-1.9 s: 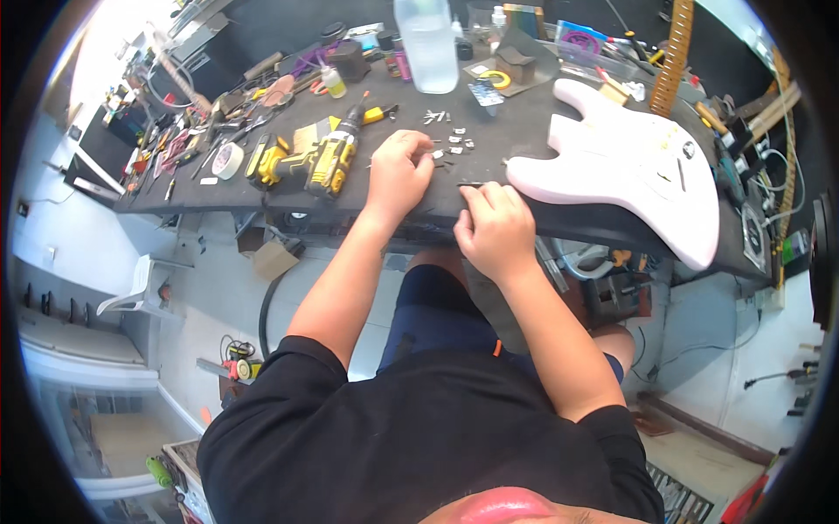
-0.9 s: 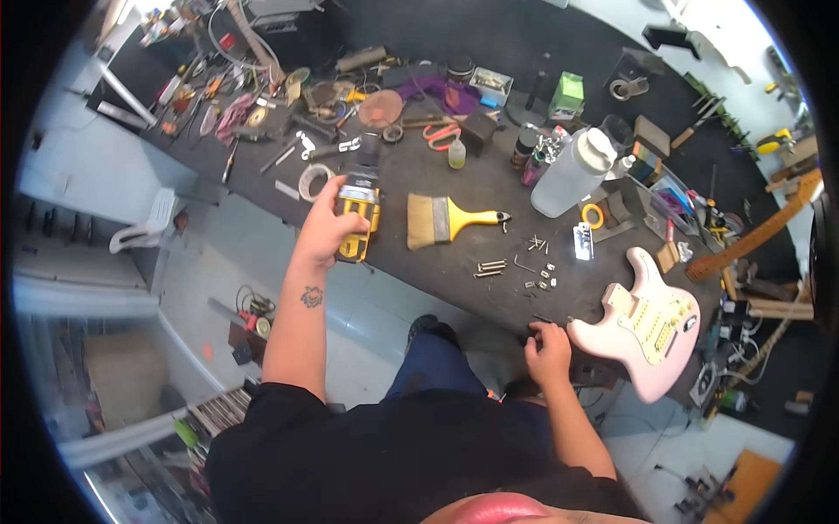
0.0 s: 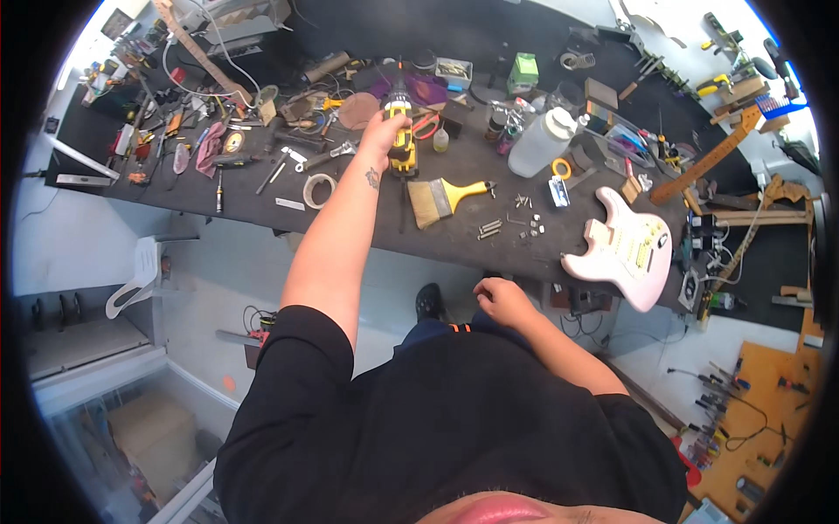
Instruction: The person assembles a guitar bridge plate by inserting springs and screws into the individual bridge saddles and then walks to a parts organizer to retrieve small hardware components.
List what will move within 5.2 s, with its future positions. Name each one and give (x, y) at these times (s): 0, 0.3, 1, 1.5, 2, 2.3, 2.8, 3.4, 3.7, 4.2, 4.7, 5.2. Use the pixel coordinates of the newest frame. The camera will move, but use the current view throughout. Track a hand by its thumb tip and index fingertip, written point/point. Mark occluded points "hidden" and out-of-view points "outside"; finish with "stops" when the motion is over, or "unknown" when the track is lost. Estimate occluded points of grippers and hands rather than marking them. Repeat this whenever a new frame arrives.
yellow and black cordless drill: (400, 131) (403, 139) (403, 139) (403, 139) (403, 139) (403, 139) (403, 139) (403, 139) (409, 132) (298, 120) (273, 183) (290, 179)
small drill bit: (400, 64) (394, 73) hidden hidden hidden hidden hidden hidden hidden (391, 28) (395, 84) (398, 123)
left hand: (410, 120)/(406, 113) (373, 128)/(347, 126) (401, 413)/(397, 422) (293, 384)/(295, 386) (266, 358)/(268, 362) (235, 318)/(233, 316) (330, 269)/(339, 261) (392, 193)/(386, 166) (426, 160)/(404, 118) (329, 145)/(330, 121) (318, 227)/(321, 194) (315, 216)/(316, 190)
right hand: (482, 298)/(480, 292) (501, 287)/(497, 282) (447, 282)/(448, 277) (376, 276)/(379, 271) (340, 256)/(346, 255) (378, 309)/(386, 309) (376, 398)/(377, 403) (457, 392)/(454, 395) (466, 369)/(468, 368) (421, 233)/(425, 223) (314, 117)/(308, 126) (371, 99)/(348, 112)

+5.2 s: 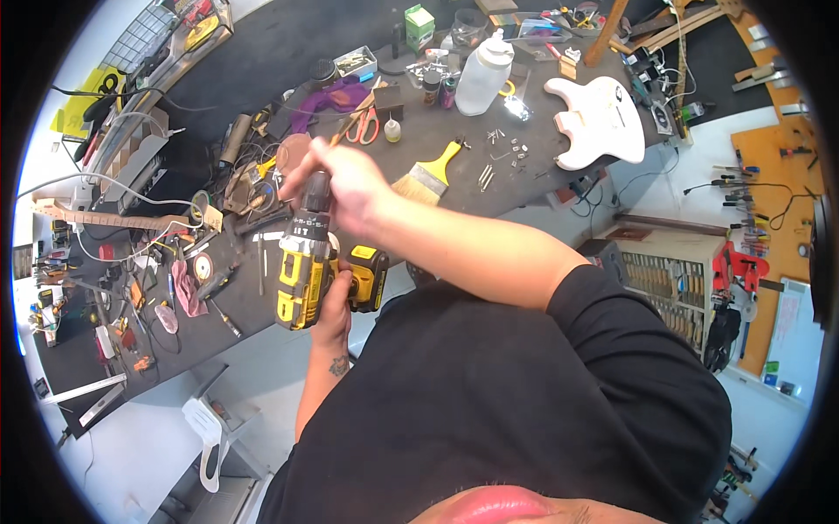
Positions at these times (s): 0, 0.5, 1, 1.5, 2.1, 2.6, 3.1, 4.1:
yellow and black cordless drill: (312, 265) (337, 247) (360, 202) (349, 205) (344, 203) (344, 203) hidden hidden
small drill bit: (348, 140) (361, 164) hidden hidden hidden hidden hidden hidden
left hand: (345, 276)/(327, 253) (368, 263)/(356, 243) (377, 213)/(370, 204) (369, 222)/(355, 208) (399, 282)/(394, 266) (474, 229)/(465, 221) (515, 228)/(504, 220) (563, 207)/(553, 200)
right hand: (320, 135)/(308, 162) (364, 178)/(376, 180) (503, 245)/(502, 243) (547, 291)/(546, 292) (600, 283)/(597, 286) (641, 290)/(639, 291) (658, 290)/(653, 287) (648, 296)/(642, 294)

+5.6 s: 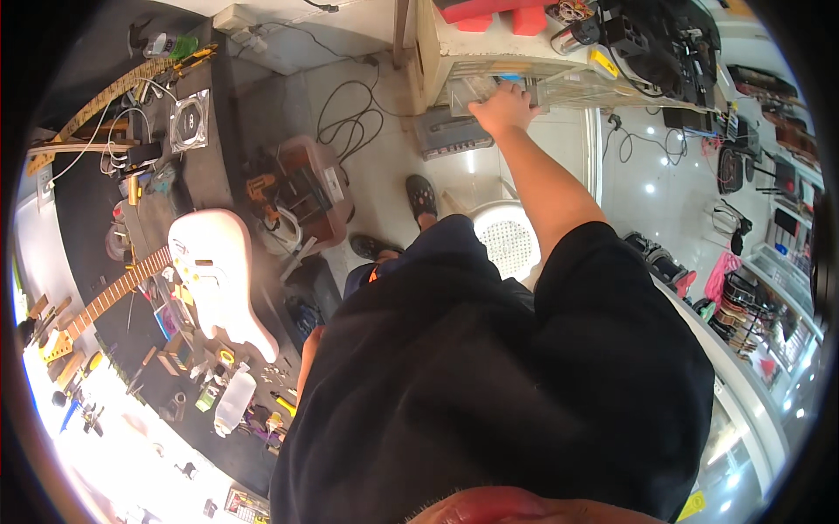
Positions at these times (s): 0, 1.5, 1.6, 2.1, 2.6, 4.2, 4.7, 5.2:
clear plastic organizer drawer: (488, 94) (498, 119) (499, 121) (493, 123) stops
small clear plastic parts box: hidden (478, 127) (478, 127) (494, 125) (509, 130) hidden (514, 149) (514, 149)
right hand: (475, 105)/(506, 86) (503, 148)/(496, 160) (497, 149)/(504, 165) (502, 143)/(508, 111) (521, 137)/(514, 117) (455, 103)/(470, 73) (496, 153)/(492, 155) (503, 151)/(499, 148)

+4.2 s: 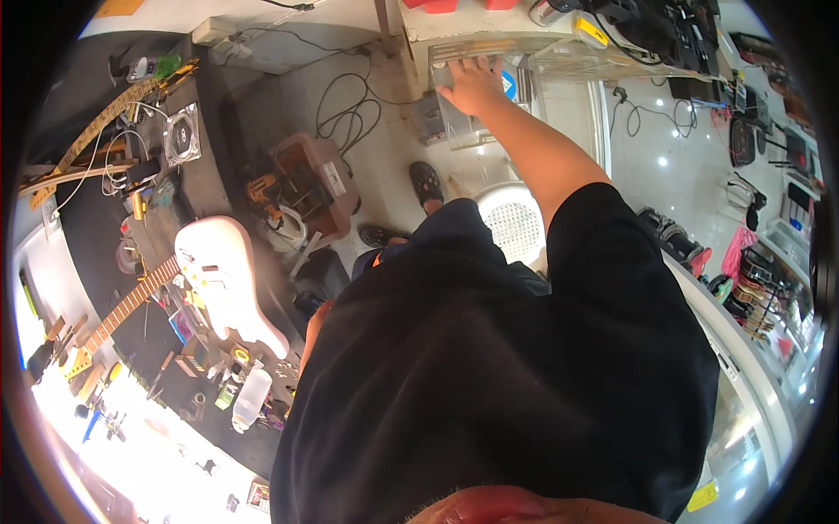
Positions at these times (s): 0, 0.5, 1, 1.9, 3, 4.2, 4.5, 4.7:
clear plastic organizer drawer: (482, 105) (486, 102) (483, 103) (484, 114) (486, 123) (482, 121) (480, 108) (473, 79)
right hand: (442, 86)/(456, 54) (490, 134)/(487, 136) (498, 131)/(495, 128) (500, 150)/(493, 145) (504, 148)/(493, 146) (499, 146)/(484, 143) (497, 131)/(482, 131) (478, 94)/(470, 102)

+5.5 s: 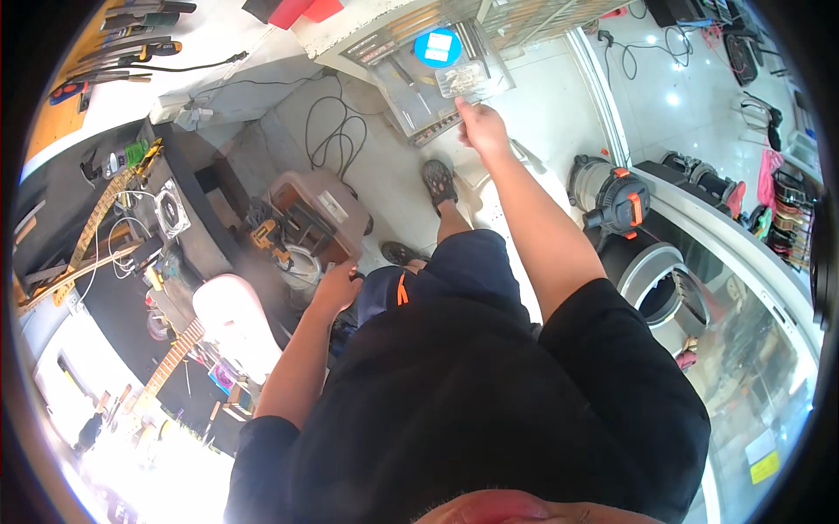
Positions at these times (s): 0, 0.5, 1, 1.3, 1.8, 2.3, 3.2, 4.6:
small clear plastic parts box: (461, 80) (450, 85) (410, 103) (470, 43) (425, 84) (425, 93) (408, 92) (405, 93)
left hand: (359, 281)/(354, 267) (358, 274)/(353, 259) (355, 298)/(349, 287) (359, 285)/(353, 271) stops
right hand: (458, 101)/(463, 118) (439, 105)/(471, 79) (421, 119)/(425, 82) (463, 71)/(482, 40) (444, 107)/(445, 71) (449, 104)/(439, 70) stops

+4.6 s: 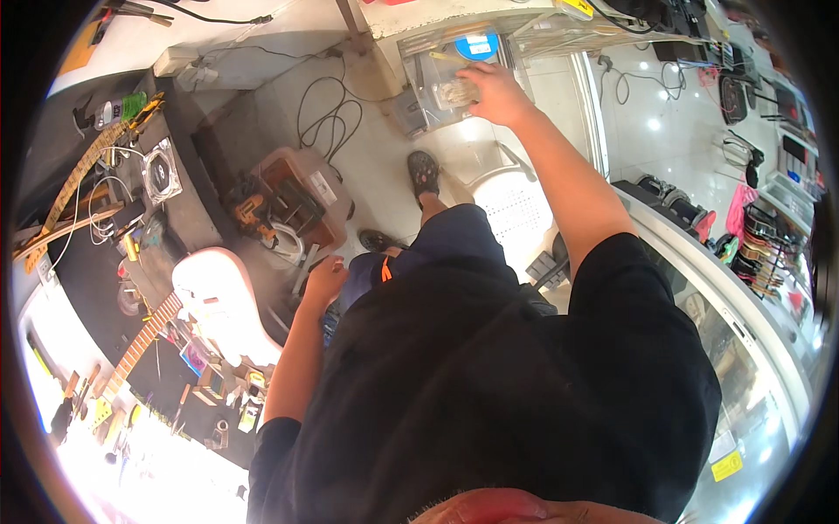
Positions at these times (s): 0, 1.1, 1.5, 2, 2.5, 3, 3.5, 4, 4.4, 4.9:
clear plastic organizer drawer: (459, 79) (452, 65) (453, 66) (456, 63) (456, 64) (458, 63) (475, 84) (469, 92) stops
small clear plastic parts box: (455, 93) (458, 55) (458, 55) (458, 55) (458, 55) (458, 55) (458, 55) (458, 55) (458, 55) hidden
round container with blue lid: (477, 46) (477, 46) (477, 46) (477, 46) (477, 46) (477, 46) (477, 46) (479, 56) (481, 65) (485, 51)
right hand: (470, 104)/(460, 73) (454, 55)/(458, 69) (456, 59)/(472, 77) (455, 57)/(476, 70) (475, 54)/(470, 68) (443, 63)/(482, 65) (463, 104)/(494, 106) (480, 81)/(514, 66) (468, 81)/(482, 58) (447, 81)/(453, 52)

